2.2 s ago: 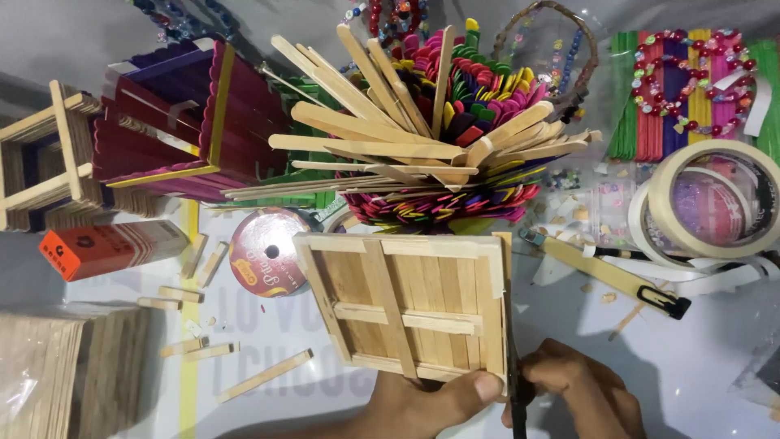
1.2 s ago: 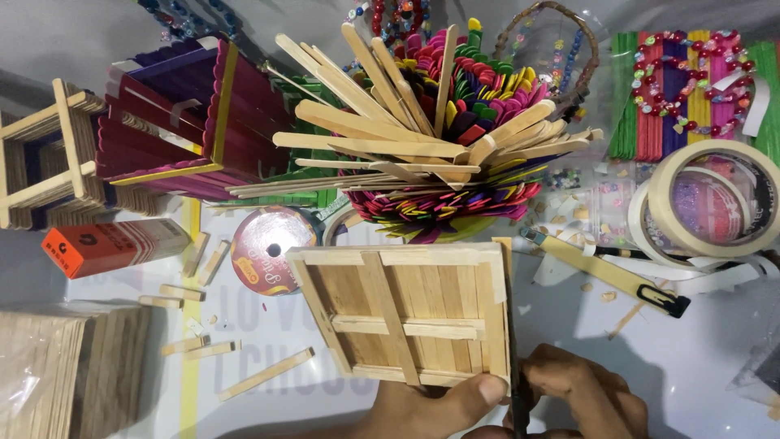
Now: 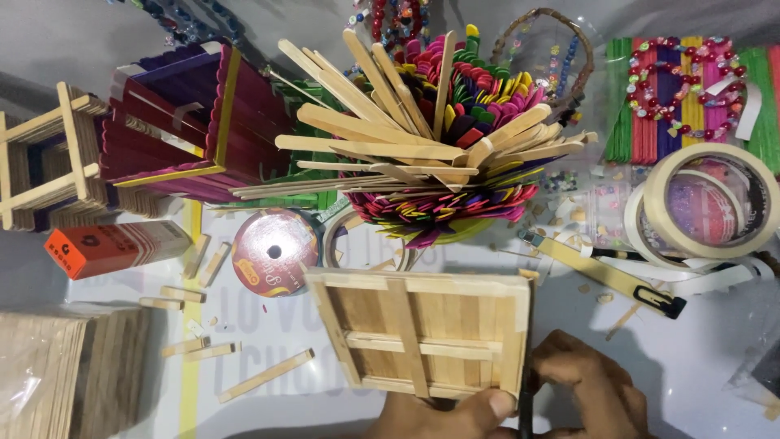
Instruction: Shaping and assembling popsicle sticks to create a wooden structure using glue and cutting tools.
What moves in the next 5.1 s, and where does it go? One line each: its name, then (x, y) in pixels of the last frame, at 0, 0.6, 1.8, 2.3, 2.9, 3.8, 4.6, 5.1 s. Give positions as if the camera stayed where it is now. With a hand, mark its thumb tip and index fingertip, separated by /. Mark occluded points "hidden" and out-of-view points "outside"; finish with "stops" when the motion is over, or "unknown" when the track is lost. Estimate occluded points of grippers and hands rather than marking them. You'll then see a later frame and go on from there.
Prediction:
square popsicle-stick panel: (423, 335) (430, 339) (451, 419) (483, 412) (522, 402) (494, 378) (475, 362) (479, 388)
black and red scissors: (526, 380) (531, 371) (644, 309) (644, 309) (644, 309) (627, 321) (659, 328) (639, 375)
left hand: (526, 379)/(493, 313) (551, 377)/(514, 308) (420, 361)/(430, 359) (496, 422)/(510, 372) (512, 365)/(506, 357) (486, 330)/(497, 318) (463, 313)/(486, 294) (476, 361)/(479, 335)
right hand: (544, 387)/(519, 383) (519, 404)/(492, 405) (542, 373)/(522, 371) (525, 378)/(524, 357) (544, 356)/(540, 340) (667, 374)/(638, 296) (743, 394)/(698, 320) (671, 415)/(636, 361)

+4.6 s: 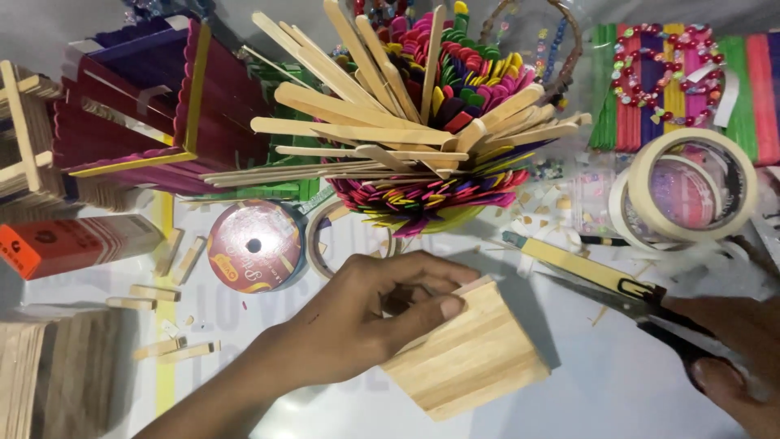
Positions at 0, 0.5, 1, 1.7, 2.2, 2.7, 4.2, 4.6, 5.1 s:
square popsicle-stick panel: (469, 351) (474, 377) (470, 389) (476, 380) (488, 386) (487, 404) (472, 402) (460, 398) (428, 401)
black and red scissors: (640, 312) (621, 358) (549, 399) (542, 373) (609, 374) (546, 390) (538, 389) (652, 330) (565, 334)
left hand: (456, 302)/(478, 282) (471, 350)/(474, 323) (482, 389)/(492, 355) (475, 365)/(481, 332) (482, 372)/(480, 334) (483, 389)/(505, 355) (476, 376)/(491, 348) (465, 381)/(479, 354) (443, 337)/(468, 333)
right hand: (716, 372)/(675, 304) (650, 396)/(617, 345) outside/(573, 353) (564, 419)/(559, 341) (640, 364)/(609, 351) outside/(572, 343) outside/(567, 362) (620, 392)/(657, 311) (619, 289)/(601, 259)

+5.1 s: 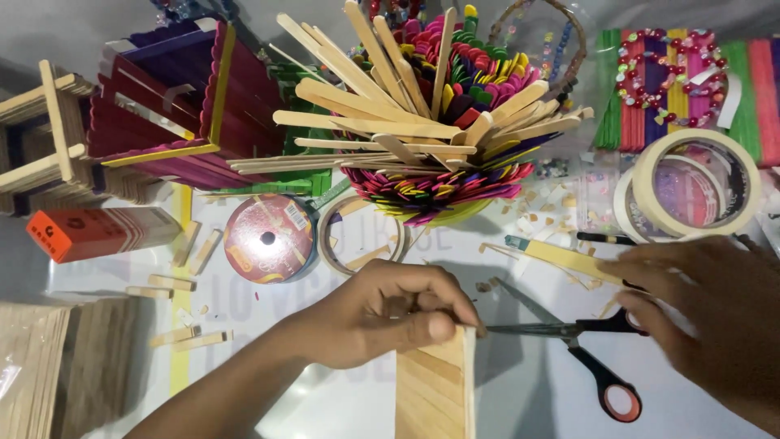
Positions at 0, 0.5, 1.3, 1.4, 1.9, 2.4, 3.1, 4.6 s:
square popsicle-stick panel: (435, 388) (445, 381) (471, 368) (468, 359) (459, 364) (438, 374) (434, 374) (430, 372)
yellow utility knife: (583, 262) (576, 260) (643, 274) (627, 273) (550, 289) (509, 314) (510, 307) (552, 355)
left hand: (451, 326)/(474, 324) (453, 324)/(479, 325) (463, 314)/(495, 311) (452, 302)/(487, 299) (460, 313)/(483, 315) (456, 324)/(479, 329) (460, 336)/(481, 330) (460, 344)/(480, 341)
right hand: (624, 290)/(606, 260) (591, 281)/(607, 253) (698, 294)/(670, 279) (666, 290)/(650, 279) (601, 339)/(571, 292) (567, 386)/(536, 351) (585, 374)/(541, 342) (574, 384)/(598, 369)

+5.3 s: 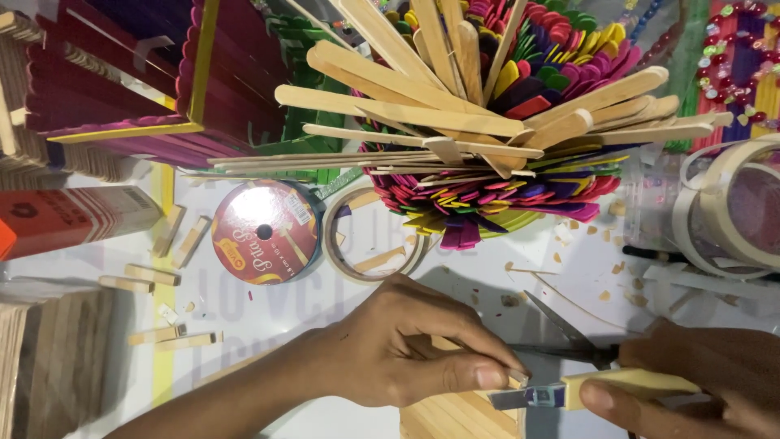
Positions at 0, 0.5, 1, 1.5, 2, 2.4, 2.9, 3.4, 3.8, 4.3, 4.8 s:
square popsicle-stick panel: (461, 415) (456, 410) (463, 409) (468, 403) (462, 411) (505, 374) (525, 364) (539, 397) (537, 431) (402, 402) (365, 356)
yellow utility knife: (597, 390) (605, 383) (657, 379) (611, 339) (555, 358) (714, 264) (644, 310) (649, 331) (606, 342) (699, 260) (684, 228)
left hand: (498, 381)/(523, 367) (491, 370)/(513, 359) (501, 383)/(521, 376) (520, 352)/(519, 355) (521, 365)/(516, 368) (497, 301)/(531, 292) (506, 317)/(508, 297) (516, 389)/(516, 364) (544, 431)/(534, 394) (392, 333)/(435, 319) (410, 280)/(470, 336)
right hand: (616, 415)/(589, 378) (612, 397)/(627, 363) (650, 398)/(663, 361) (560, 357)/(548, 334) (540, 369)/(545, 359) (654, 281)/(649, 250) (600, 327)/(591, 317) (603, 353)/(613, 334) (563, 366)/(568, 348) (695, 309)/(643, 279) (688, 282)/(644, 278)

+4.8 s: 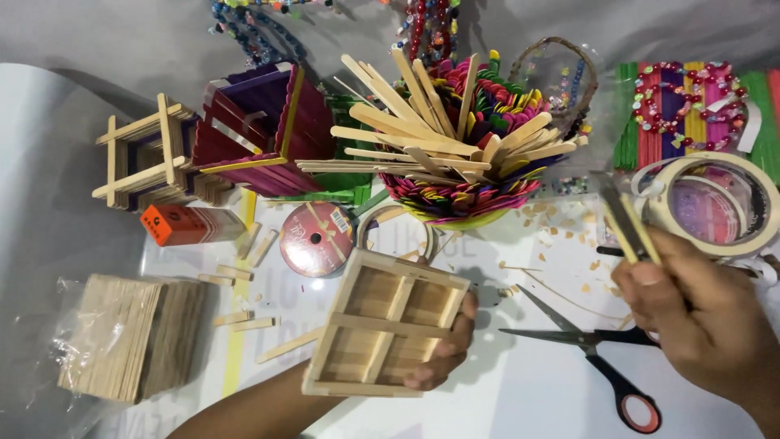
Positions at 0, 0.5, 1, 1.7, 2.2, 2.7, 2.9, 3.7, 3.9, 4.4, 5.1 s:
square popsicle-stick panel: (388, 327) (485, 319) (499, 343) (478, 334) (488, 364) (454, 391) (454, 391) (454, 391) (454, 391) (464, 380) (474, 400)
yellow utility knife: (634, 229) (612, 245) (586, 269) stops
short wooden stick piece: (262, 248) (262, 248) (262, 248) (262, 248) (262, 248) (262, 248) (295, 262) (477, 343) (486, 345) (549, 331) (541, 379)
short wooden stick piece: (247, 240) (247, 240) (247, 240) (247, 240) (247, 240) (247, 240) (272, 250) (439, 315) (497, 324) (463, 259) (463, 259)
left hand: (423, 275)/(467, 312) (439, 281)/(437, 282) (472, 325)/(467, 298) (436, 353)/(413, 313) (463, 358)/(460, 317) (278, 283)/(267, 265) (269, 269)/(261, 238) (466, 369)/(462, 352) (487, 360)/(482, 329) (460, 387)/(420, 318) (497, 371)/(516, 359)
right hand: (637, 268)/(611, 273) (627, 270)/(606, 220) (557, 324)/(546, 293) (558, 355)/(554, 295) (562, 381)/(549, 334) (548, 354)/(545, 346) (540, 363)/(530, 341) (498, 381)/(492, 341) (514, 353)/(517, 342) (558, 317)/(561, 305) (555, 383)/(552, 367)

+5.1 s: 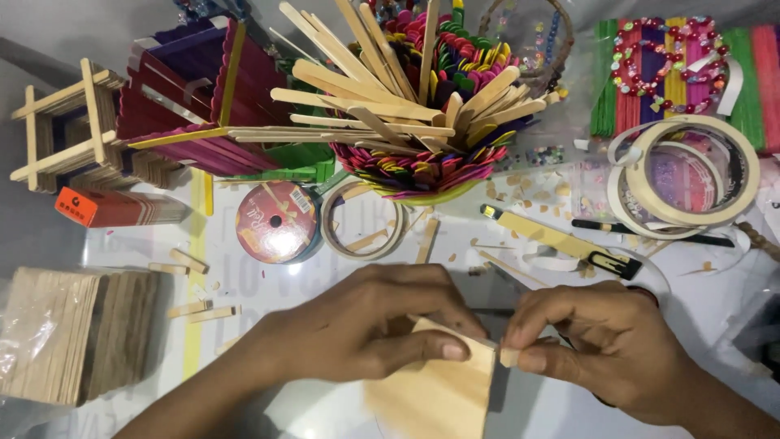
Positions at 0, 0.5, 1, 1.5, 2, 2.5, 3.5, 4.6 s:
square popsicle-stick panel: (433, 384) (445, 367) (421, 360) (435, 372) (438, 378) (440, 385) (432, 369) (416, 363)
short wooden stick piece: (508, 356) (510, 342) (492, 334) (490, 365) (490, 367) (489, 354) (488, 305) (493, 324)
left hand: (458, 352)/(481, 338) (488, 343)/(495, 327) (483, 353)/(478, 328) (485, 386)/(480, 351) (485, 385)/(477, 366) (486, 373)/(490, 352) (487, 317)/(480, 311) (467, 300)/(486, 304)
right hand: (523, 360)/(520, 343) (528, 353)/(522, 335) (508, 347)/(504, 336) (502, 380)/(506, 363) (504, 388)/(503, 368) (504, 370)/(504, 352) (505, 318)/(509, 297) (524, 361)/(529, 339)

